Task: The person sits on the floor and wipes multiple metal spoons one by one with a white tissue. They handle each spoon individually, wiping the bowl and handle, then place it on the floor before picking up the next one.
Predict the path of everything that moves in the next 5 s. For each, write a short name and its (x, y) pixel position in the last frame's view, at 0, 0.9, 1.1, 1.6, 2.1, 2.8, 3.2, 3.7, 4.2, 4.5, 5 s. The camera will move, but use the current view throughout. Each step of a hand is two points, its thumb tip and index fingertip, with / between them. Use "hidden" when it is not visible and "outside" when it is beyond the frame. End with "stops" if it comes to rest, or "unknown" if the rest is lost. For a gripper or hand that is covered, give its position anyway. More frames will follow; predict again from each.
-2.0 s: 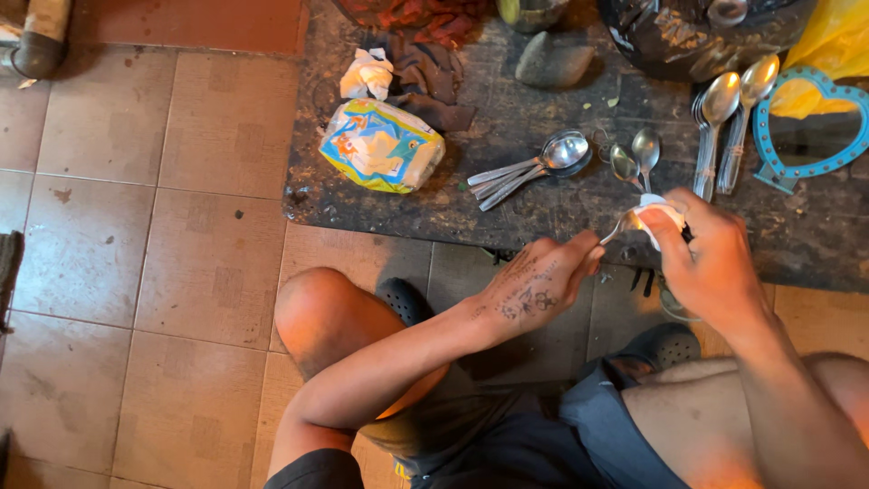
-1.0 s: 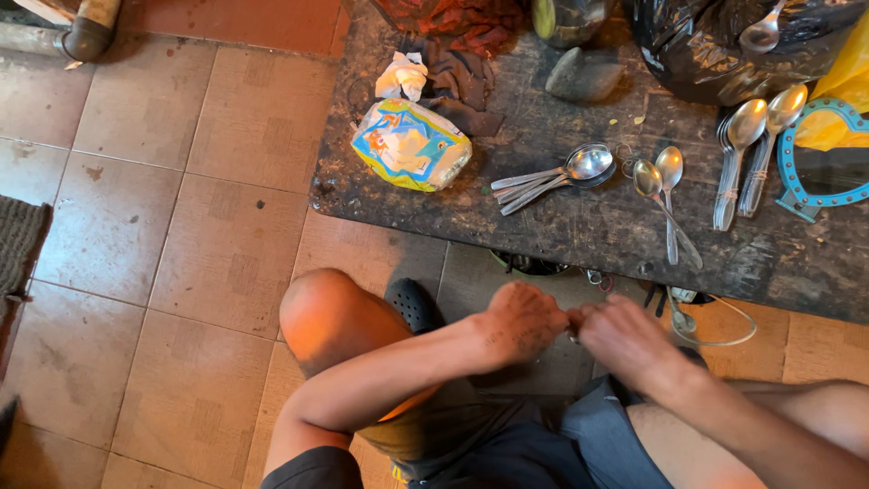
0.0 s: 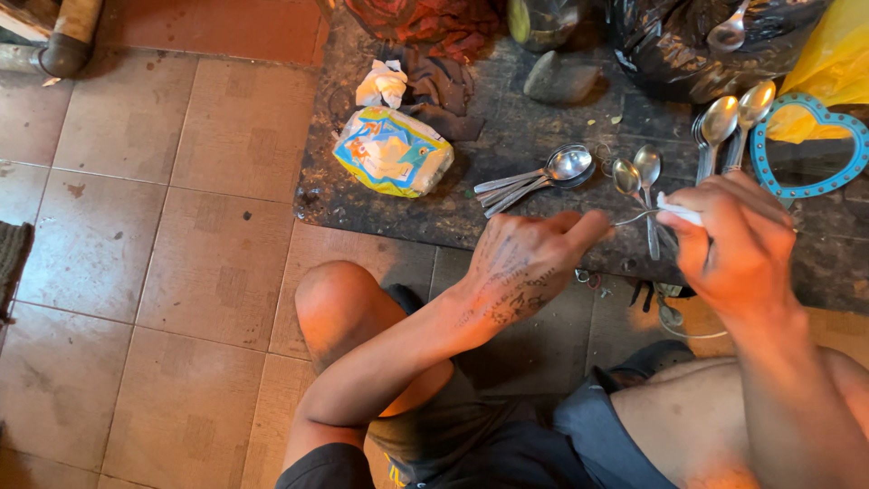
white tissue: (679, 209) (685, 185) (663, 190) (637, 203) (579, 247) (588, 257) (604, 272) (657, 273) (679, 264) (672, 244) (625, 218)
metal spoon: (621, 223) (655, 220) (648, 216) (638, 196) (581, 211) (575, 201) (591, 210) (650, 219) (647, 211) (647, 211) hidden
metal spoon: (532, 177) (532, 177) (532, 177) (532, 177) (532, 177) (532, 177) (532, 177) (532, 177) (532, 177) (538, 168) (601, 204)
left hand: (575, 243)/(588, 232) (649, 233)/(652, 242) (642, 231)/(651, 224) (617, 213)/(619, 173) (559, 148)/(562, 161) (541, 124)/(550, 139) (556, 136)/(567, 142) (511, 187)/(516, 176) (505, 192)/(512, 172) (512, 173)/(516, 164) (617, 232)/(610, 196)
right hand: (668, 201)/(681, 203) (695, 184)/(655, 195) (675, 186)/(639, 209) (642, 206)/(617, 210) (586, 238)/(583, 266) (590, 248)/(595, 278) (616, 265)/(604, 287) (660, 264)/(651, 284) (683, 259)/(696, 284) (670, 243)/(686, 226) (618, 222)/(626, 202)

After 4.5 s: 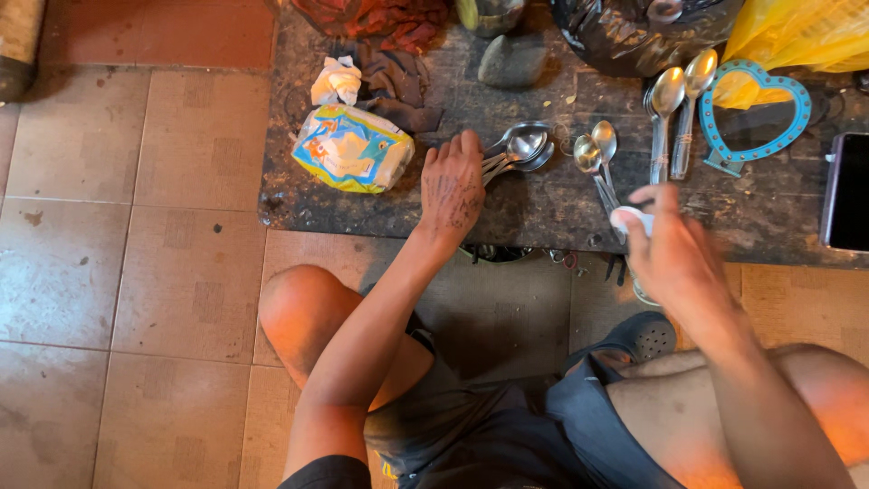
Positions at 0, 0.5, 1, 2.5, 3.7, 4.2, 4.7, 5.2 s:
white tissue: (630, 220) (580, 199) (549, 193) (568, 197) (597, 171) (588, 187) (574, 222) (607, 183)
metal spoon: (496, 156) (552, 187) (525, 169) (532, 170) (565, 199) (572, 219) (532, 218) (576, 215)
left hand: (470, 163)/(473, 154) (571, 213)/(561, 178) (537, 182)/(534, 188) (545, 186)/(541, 196) (566, 209)/(566, 216) (574, 224)/(570, 254) (534, 225)/(527, 224) (578, 225)/(576, 250)
right hand: (628, 219)/(641, 201) (574, 203)/(579, 183) (568, 213)/(556, 188) (575, 197)/(584, 187) (586, 166)/(590, 168) (589, 171)/(587, 181) (579, 209)/(582, 208) (589, 175)/(580, 179)

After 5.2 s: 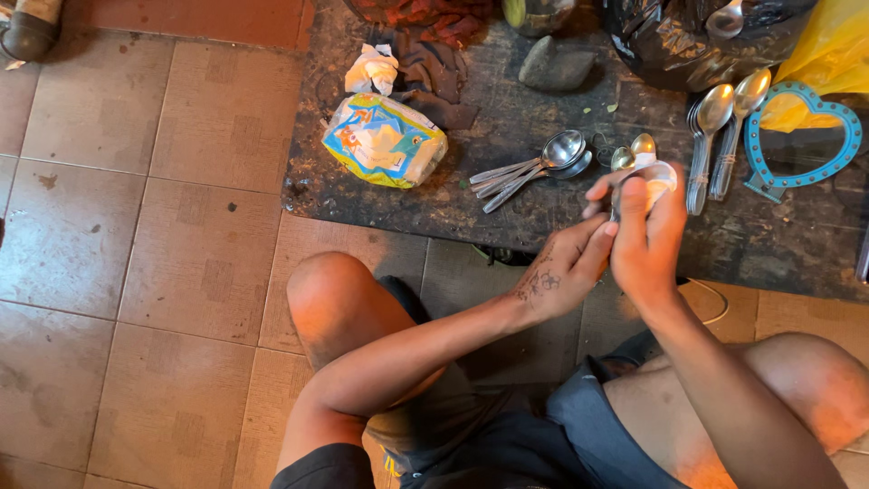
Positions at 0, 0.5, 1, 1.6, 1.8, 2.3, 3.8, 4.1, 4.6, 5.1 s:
white tissue: (652, 187) (657, 190) (630, 189) (651, 172) (638, 164) (648, 175) (645, 198) (640, 194) (620, 184) (610, 180)
metal spoon: (612, 217) (603, 214) (601, 209) (597, 203) (597, 204) (601, 208) (612, 225) (609, 222) (593, 216) (587, 211)
left hand: (612, 228)/(606, 254) (602, 227)/(591, 242) (599, 217)/(600, 236) (598, 209)/(587, 234) (596, 210)/(591, 226) (602, 217)/(598, 232) (614, 232)/(608, 253) (609, 230)/(607, 249) (595, 223)/(600, 230) (586, 221)/(593, 225)
right hand: (634, 177)/(623, 181) (642, 184)/(638, 188) (669, 176)/(615, 165) (658, 189)/(640, 139) (643, 179)/(633, 152) (632, 176)/(697, 162) (640, 192)/(641, 178) (630, 185)/(628, 202) (609, 179)/(603, 188) (600, 184)/(588, 185)

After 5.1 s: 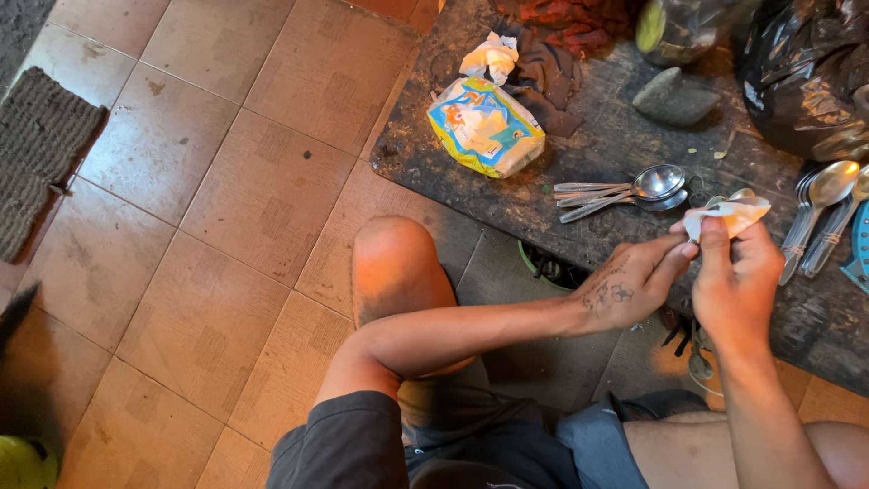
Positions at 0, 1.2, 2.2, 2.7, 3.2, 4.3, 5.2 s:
white tissue: (725, 216) (596, 332) (808, 216) (826, 193) (788, 193) (701, 236) (731, 281)
metal spoon: (690, 240) (598, 295) (749, 237) (780, 203) (756, 199) (687, 185) (727, 237)
left hand: (688, 250)/(691, 257) (576, 318)/(571, 318) (749, 246)/(724, 260) (776, 222)/(769, 238) (763, 207)/(735, 182) (678, 103)/(667, 108) (593, 179)/(606, 169)
right hand: (713, 217)/(697, 216) (625, 322)/(617, 315) (834, 206)/(810, 211) (832, 191)/(758, 190) (799, 184)/(757, 195) (709, 233)/(688, 231) (741, 284)/(737, 304)

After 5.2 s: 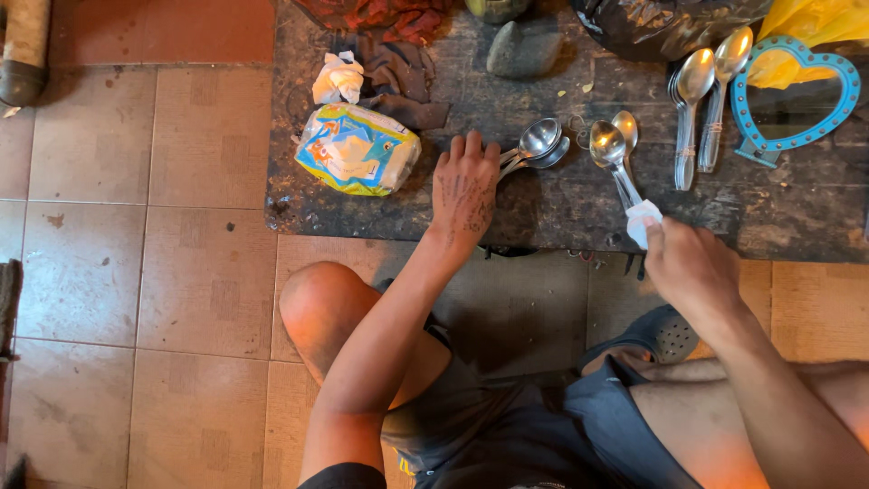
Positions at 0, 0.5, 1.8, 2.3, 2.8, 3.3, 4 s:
white tissue: (642, 221) (662, 197) (665, 172) (668, 166) (654, 164) (650, 174) (656, 165)
metal spoon: (512, 156) (512, 156) (596, 202) (606, 207) (602, 212) (595, 214) (609, 209)
left hand: (481, 173)/(487, 161) (510, 176)/(498, 161) (586, 220)/(574, 204) (594, 229)/(584, 219) (600, 228)/(590, 220) (588, 234)/(580, 210) (604, 225)/(616, 212)
right hand: (650, 223)/(657, 241) (670, 200)/(686, 217) (642, 175)/(623, 124) (661, 169)/(616, 156) (629, 167)/(617, 184) (637, 169)/(643, 173) (638, 168)/(609, 180)

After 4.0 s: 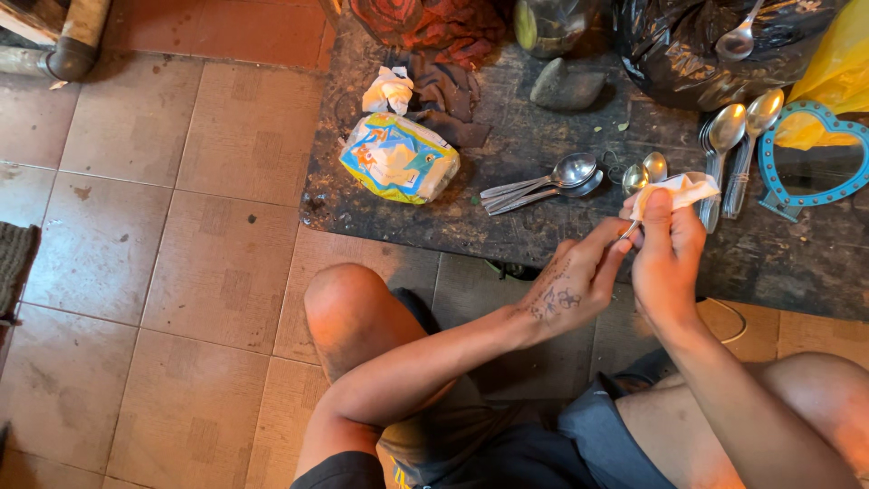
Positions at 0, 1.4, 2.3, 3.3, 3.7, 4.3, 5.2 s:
white tissue: (678, 193) (627, 280) (800, 193) (633, 215) (595, 239) (586, 249) (687, 263)
metal spoon: (629, 231) (610, 276) (695, 217) (621, 206) (594, 215) (564, 200) (670, 217)
left hand: (626, 244)/(638, 233) (564, 290)/(581, 279) (673, 240)/(682, 233) (634, 206)/(643, 195) (584, 178)/(592, 190) (529, 136)/(537, 141) (523, 195)/(526, 166)
right hand: (661, 194)/(631, 204) (656, 290)/(638, 272) (811, 193)/(743, 188) (634, 221)/(618, 235) (600, 243)/(586, 251) (588, 253)/(579, 254) (690, 262)/(691, 287)

